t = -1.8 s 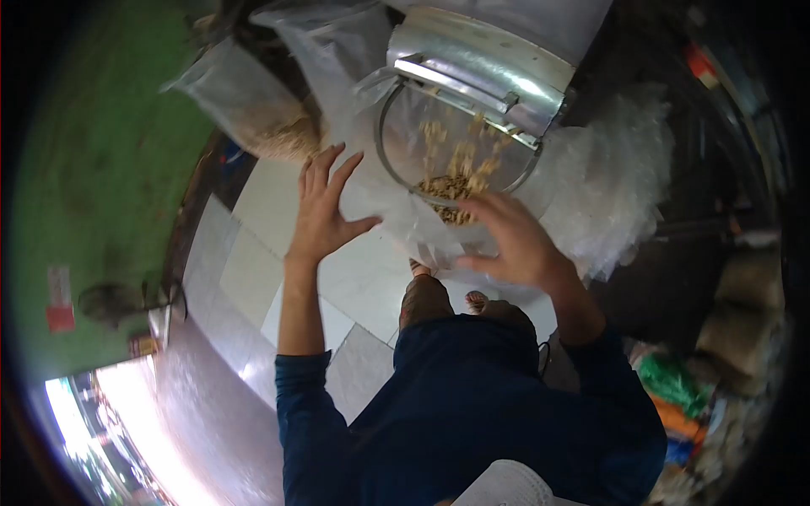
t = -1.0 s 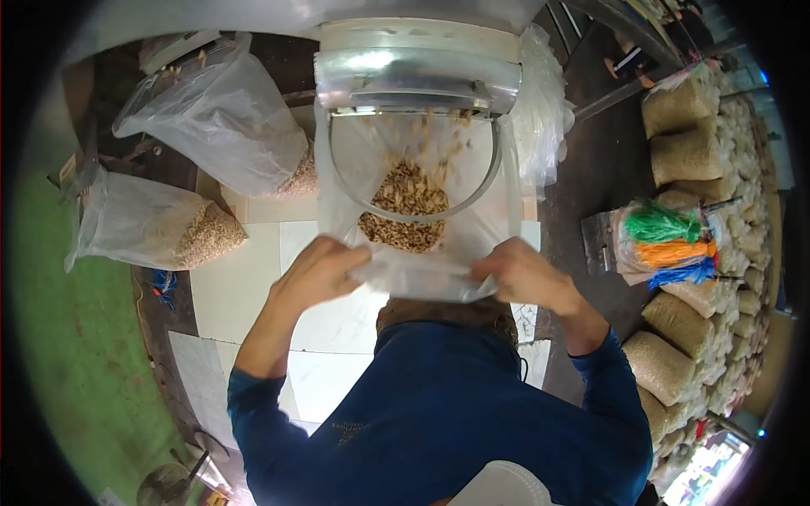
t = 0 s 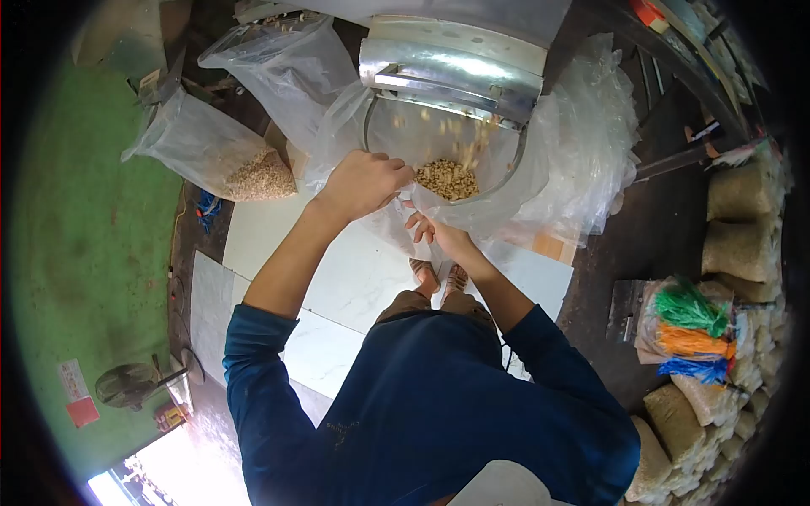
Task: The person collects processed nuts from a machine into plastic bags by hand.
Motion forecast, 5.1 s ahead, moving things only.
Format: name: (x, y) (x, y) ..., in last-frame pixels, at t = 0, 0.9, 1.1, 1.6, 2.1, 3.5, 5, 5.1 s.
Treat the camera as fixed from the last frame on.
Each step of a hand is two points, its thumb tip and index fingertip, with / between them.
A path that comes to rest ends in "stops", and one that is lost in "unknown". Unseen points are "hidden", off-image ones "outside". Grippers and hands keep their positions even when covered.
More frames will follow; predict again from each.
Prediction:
clear plastic bag of nuts: (209, 149) (209, 149) (209, 149) (209, 149) (209, 149) (193, 140) (204, 156) (204, 156)
left hand: (394, 193)/(397, 180) (276, 296)/(278, 295) (267, 354)/(273, 356) (154, 230)/(159, 229) (126, 155)/(121, 144) (125, 145)/(125, 142) (184, 216)/(188, 212) (189, 219)/(192, 216)
right hand: (425, 211)/(408, 219) (294, 258)/(296, 250) (318, 246)/(327, 242) (249, 201)/(255, 202) (120, 154)/(118, 148) (112, 165)/(112, 163) (190, 293)/(193, 294) (197, 299)/(202, 300)

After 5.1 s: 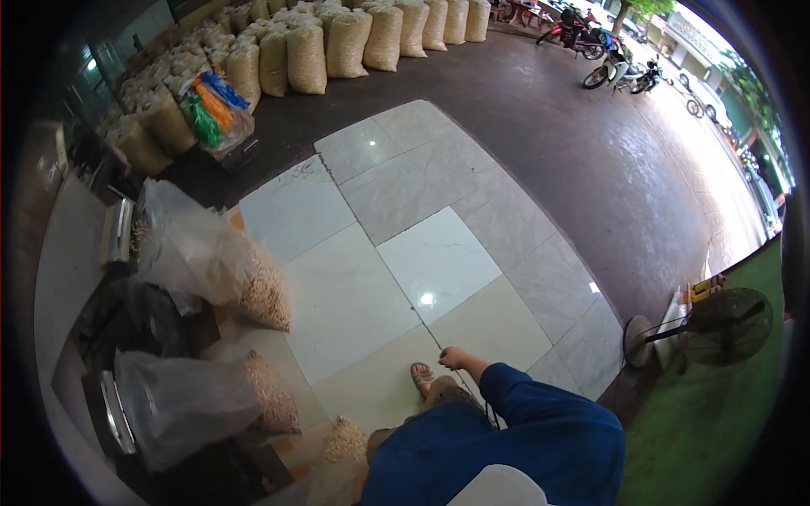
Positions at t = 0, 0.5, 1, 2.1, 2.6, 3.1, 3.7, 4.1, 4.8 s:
left hand: (367, 452)/(366, 454) (326, 366)/(329, 369) (248, 232)/(250, 233) (238, 178)/(240, 183) (195, 146)/(196, 149) (187, 152)/(191, 155) (154, 170)/(155, 173) (134, 174)/(136, 175) (104, 177)/(105, 177)
right hand: (439, 362)/(440, 361) (381, 258)/(383, 261) (352, 209)/(356, 213) (284, 133)/(287, 135) (240, 122)/(243, 123) (211, 122)/(213, 122) (170, 135)/(171, 136) (152, 148)/(153, 147) (114, 154)/(115, 154)

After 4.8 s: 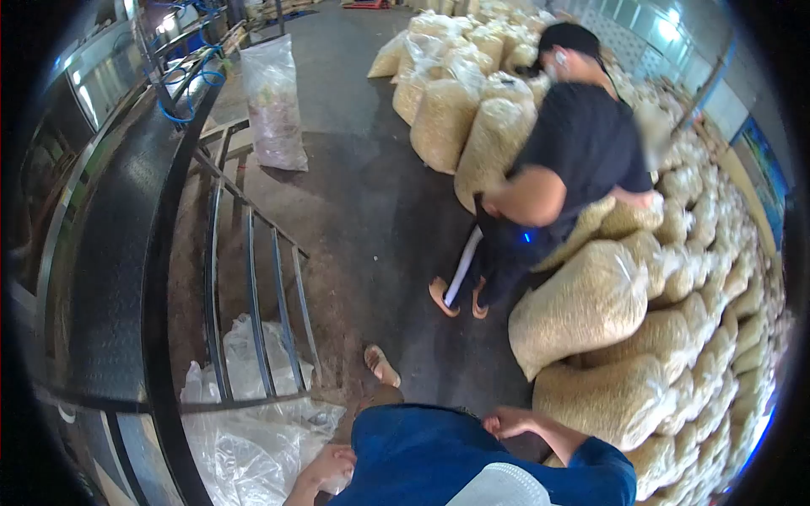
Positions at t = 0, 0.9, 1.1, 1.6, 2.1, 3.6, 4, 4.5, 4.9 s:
left hand: (349, 453)/(350, 456) (290, 208)/(293, 212) (291, 155)/(294, 160) (293, 124)/(292, 128) (301, 104)/(301, 109) (331, 51)/(329, 53) (331, 51)/(329, 54) (326, 46)/(323, 50) (304, 39)/(304, 43)
right hand: (489, 434)/(489, 432) (381, 168)/(384, 174) (375, 152)/(378, 158) (347, 104)/(351, 111) (338, 77)/(340, 82) outside outside outside outside

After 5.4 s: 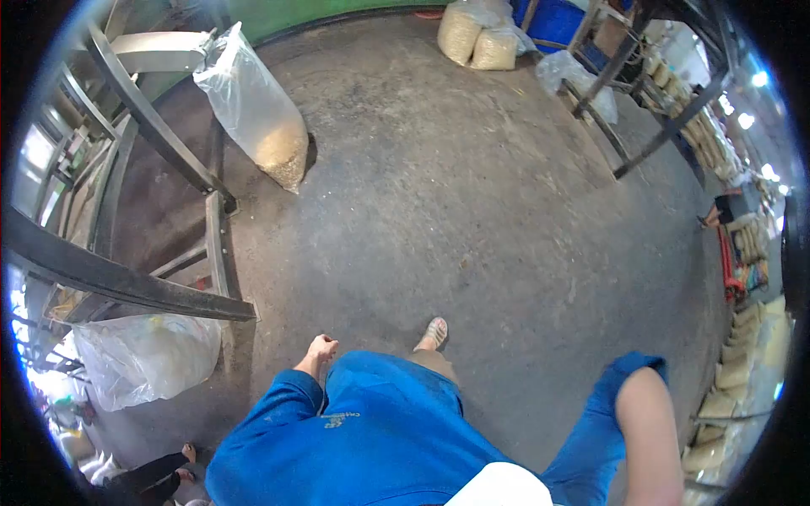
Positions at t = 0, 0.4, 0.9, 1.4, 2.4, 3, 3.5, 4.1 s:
left hand: (339, 342)/(335, 345) (361, 300)/(360, 304) (375, 250)/(374, 256) (339, 170)/(338, 172) (419, 318)/(423, 317) (347, 396)/(351, 395) (274, 439)/(277, 438) (222, 479)/(227, 478)

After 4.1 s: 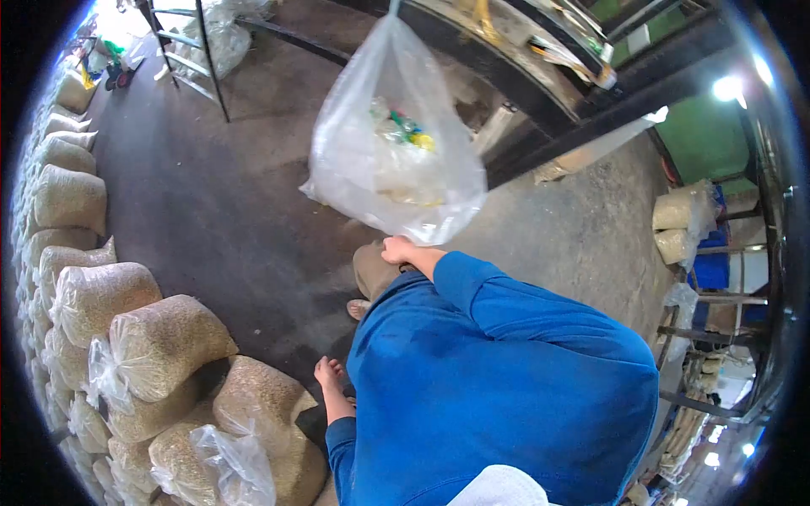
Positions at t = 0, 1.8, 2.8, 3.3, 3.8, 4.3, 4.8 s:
left hand: (325, 355)/(328, 356) (87, 211)/(91, 215) (69, 143)/(70, 145) (81, 107)/(81, 111) (97, 52)/(98, 55) (114, 34)/(114, 37) (126, 16)/(125, 19)
right hand: (386, 255)/(387, 250) (116, 149)/(121, 149) (98, 98)/(102, 97) (111, 67)/(113, 68) (125, 44)/(126, 44) (129, 26)/(132, 26) outside/(141, 1)

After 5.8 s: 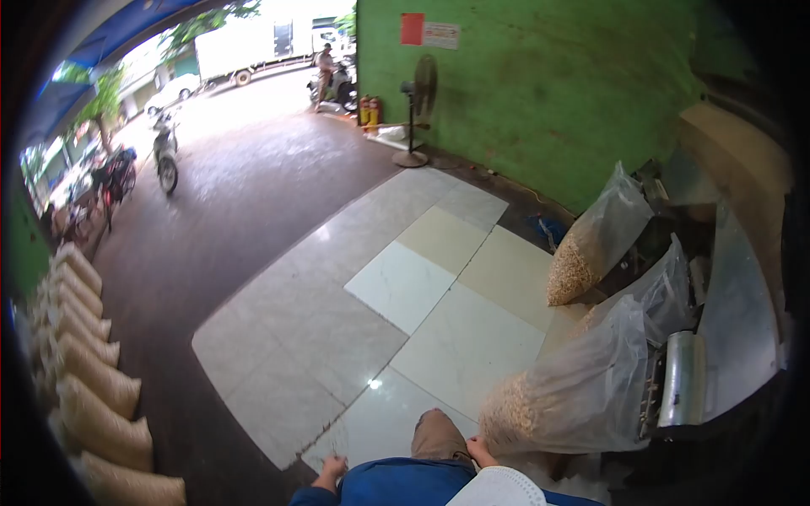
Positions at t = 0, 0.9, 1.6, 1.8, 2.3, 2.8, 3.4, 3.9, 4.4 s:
clear plastic bag of nuts: (597, 238) (597, 238) (597, 238) (597, 238) (606, 235) (605, 223) (612, 215) (615, 220) (619, 220)
left hand: (346, 458)/(345, 461) (453, 239)/(452, 244) (555, 172)/(553, 175) (595, 152)/(595, 153) (617, 163)/(620, 164) (620, 159)/(621, 159) (624, 166)/(626, 167) stops
right hand: (466, 441)/(467, 440) (521, 304)/(519, 309) (590, 218)/(588, 221) (622, 166)/(625, 168) (621, 173)/(624, 174) (620, 164)/(621, 164) (616, 151)/(616, 152) (621, 177)/(619, 179) (620, 180)/(619, 181)

